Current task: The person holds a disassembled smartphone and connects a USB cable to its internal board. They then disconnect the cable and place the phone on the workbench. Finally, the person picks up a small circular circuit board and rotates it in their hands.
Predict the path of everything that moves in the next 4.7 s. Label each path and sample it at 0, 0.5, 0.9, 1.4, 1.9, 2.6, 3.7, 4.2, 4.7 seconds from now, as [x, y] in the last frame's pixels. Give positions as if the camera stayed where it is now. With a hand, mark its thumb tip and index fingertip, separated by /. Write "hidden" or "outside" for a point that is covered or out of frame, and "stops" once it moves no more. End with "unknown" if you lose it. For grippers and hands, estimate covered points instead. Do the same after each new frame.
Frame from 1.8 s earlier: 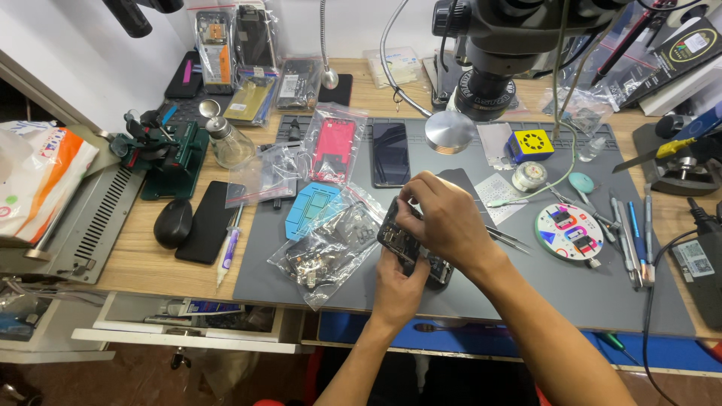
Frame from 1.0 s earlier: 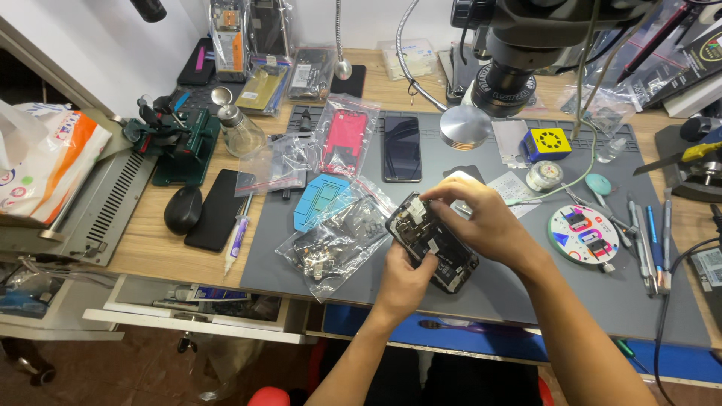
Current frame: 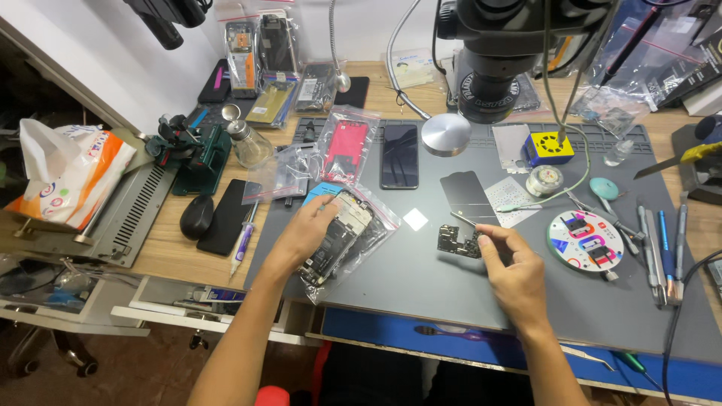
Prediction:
opened smartphone chassis: [336, 237] [347, 235] [322, 232] [267, 233] [282, 244] [295, 245] [308, 233] [306, 222] [300, 208]
phone logic board: [460, 241] [458, 253] [449, 257] [425, 249] [430, 247] [430, 247] [429, 257] stops
clear plastic bag of small metal parts: [355, 239] [350, 232] [338, 230] [291, 240] [291, 235] [306, 236] [313, 228] [310, 218] [306, 205]
blue octagonal silicone pad: [324, 198] [324, 198] [324, 198] [324, 198] [325, 210] [364, 227] stops
left hand: [343, 213]/[340, 202] [375, 259]/[347, 214] [349, 241]/[314, 203] [294, 231]/[256, 216] [311, 260]/[265, 223] [319, 261]/[286, 222] [329, 247]/[292, 213] [324, 235]/[292, 205] [319, 220]/[287, 194]
right hand: [485, 244]/[481, 233] [475, 252]/[469, 243] [467, 258]/[462, 246] [412, 255]/[411, 238] [316, 258]/[327, 202] [400, 258]/[408, 208] [458, 269]/[458, 252] stops

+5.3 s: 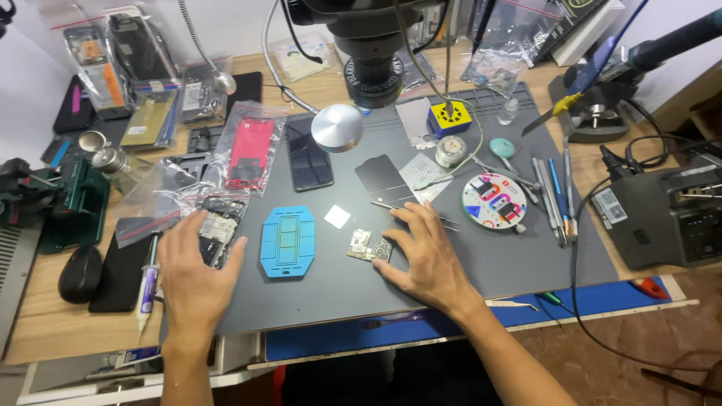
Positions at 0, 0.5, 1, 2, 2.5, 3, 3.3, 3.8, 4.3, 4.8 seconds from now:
opened smartphone chassis: [212, 241] [202, 255] stops
phone logic board: [369, 247] [371, 252] [319, 234] [305, 231] [320, 232] [339, 240] [343, 244] stops
round colorful circuit board holder: [494, 201] [494, 201] [494, 205] [361, 253] stops
clear plastic bag of small metal parts: [219, 235] [210, 253] stops
left hand: [246, 250]/[209, 221] [357, 263]/[358, 232] [313, 248]/[310, 223] [310, 254]/[297, 215] [327, 257]/[312, 220] [348, 270]/[333, 226] [350, 275]/[341, 232] [350, 271]/[347, 233] [341, 265]/[344, 235] [341, 265]/[345, 235]
right hand: [376, 268]/[387, 242] [376, 276]/[385, 246] [471, 229]/[514, 194] [366, 287]/[373, 234] [387, 274]/[399, 246] [386, 270]/[393, 239] [365, 269]/[367, 228] [371, 268]/[372, 242] [370, 279]/[372, 253] [368, 281]/[368, 256]

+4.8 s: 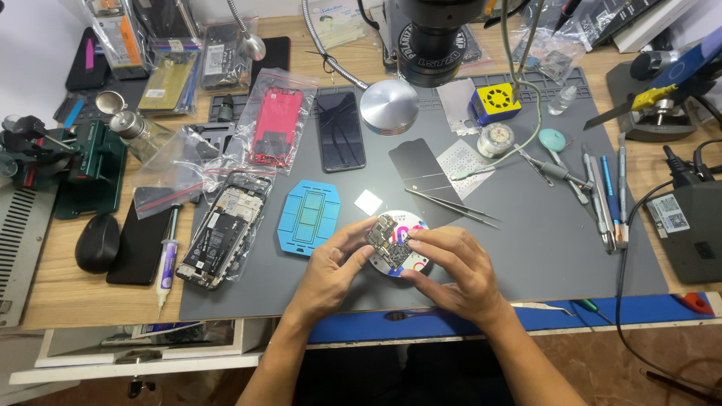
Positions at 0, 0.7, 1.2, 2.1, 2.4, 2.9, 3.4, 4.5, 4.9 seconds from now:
phone logic board: [389, 241] [388, 237] [391, 237] [394, 240] [391, 242] [396, 240] [398, 238] [403, 246] [406, 242]
left hand: [376, 255]/[380, 223] [379, 258]/[370, 237] [383, 261]/[370, 241] [391, 274]/[364, 220] [393, 276]/[366, 222] [399, 282]/[374, 228] [389, 269]/[380, 238] [403, 280]/[393, 230] [411, 277]/[400, 223]
right hand: [405, 275]/[410, 250] [412, 260]/[409, 238] [416, 259]/[407, 237] [413, 259]/[408, 225] [412, 258]/[410, 228] [417, 255]/[414, 227] [423, 249]/[417, 228] [432, 244]/[427, 219] [440, 253]/[446, 233]

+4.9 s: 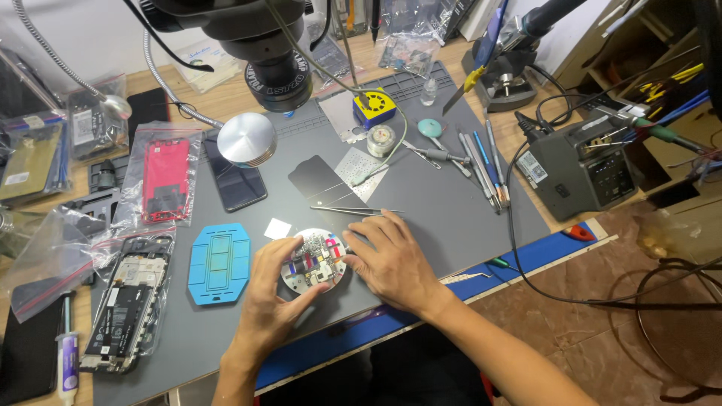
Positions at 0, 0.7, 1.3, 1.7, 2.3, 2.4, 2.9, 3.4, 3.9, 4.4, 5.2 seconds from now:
phone logic board: [311, 262] [274, 247] [310, 263] [310, 263] [313, 262] [315, 262] [314, 264] [310, 265] [308, 263] stops
left hand: [327, 294]/[300, 246] [289, 278]/[251, 241] [324, 292]/[292, 240] [321, 295]/[291, 241] [324, 296]/[295, 242] [323, 295]/[297, 242] [327, 299]/[292, 241] [323, 296]/[290, 239] [323, 295]/[292, 242] [319, 297]/[285, 242] [315, 287]/[285, 241]
right hand: [344, 262]/[347, 242] [344, 275]/[346, 243] [347, 275]/[350, 246] [345, 277]/[347, 249] [345, 278]/[349, 247] [345, 277]/[348, 247] [348, 268]/[349, 242] [347, 265]/[346, 242] [351, 260]/[348, 247] stops

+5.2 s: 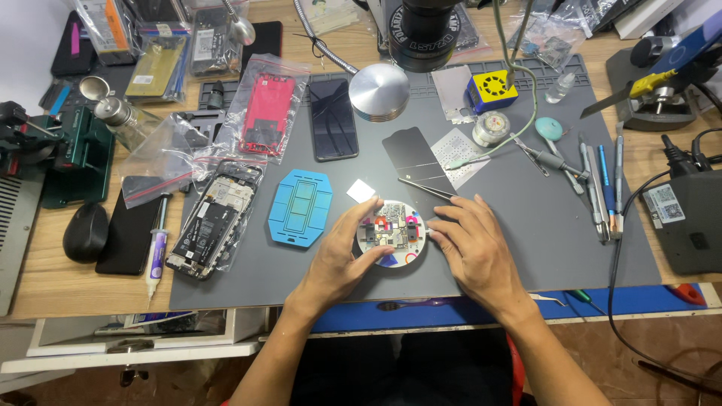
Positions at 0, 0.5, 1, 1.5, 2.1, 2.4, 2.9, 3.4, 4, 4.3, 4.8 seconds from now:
left hand: [392, 257]/[377, 204] [393, 253]/[382, 202] [396, 261]/[382, 195] [397, 265]/[390, 199] [395, 269]/[389, 206] stops

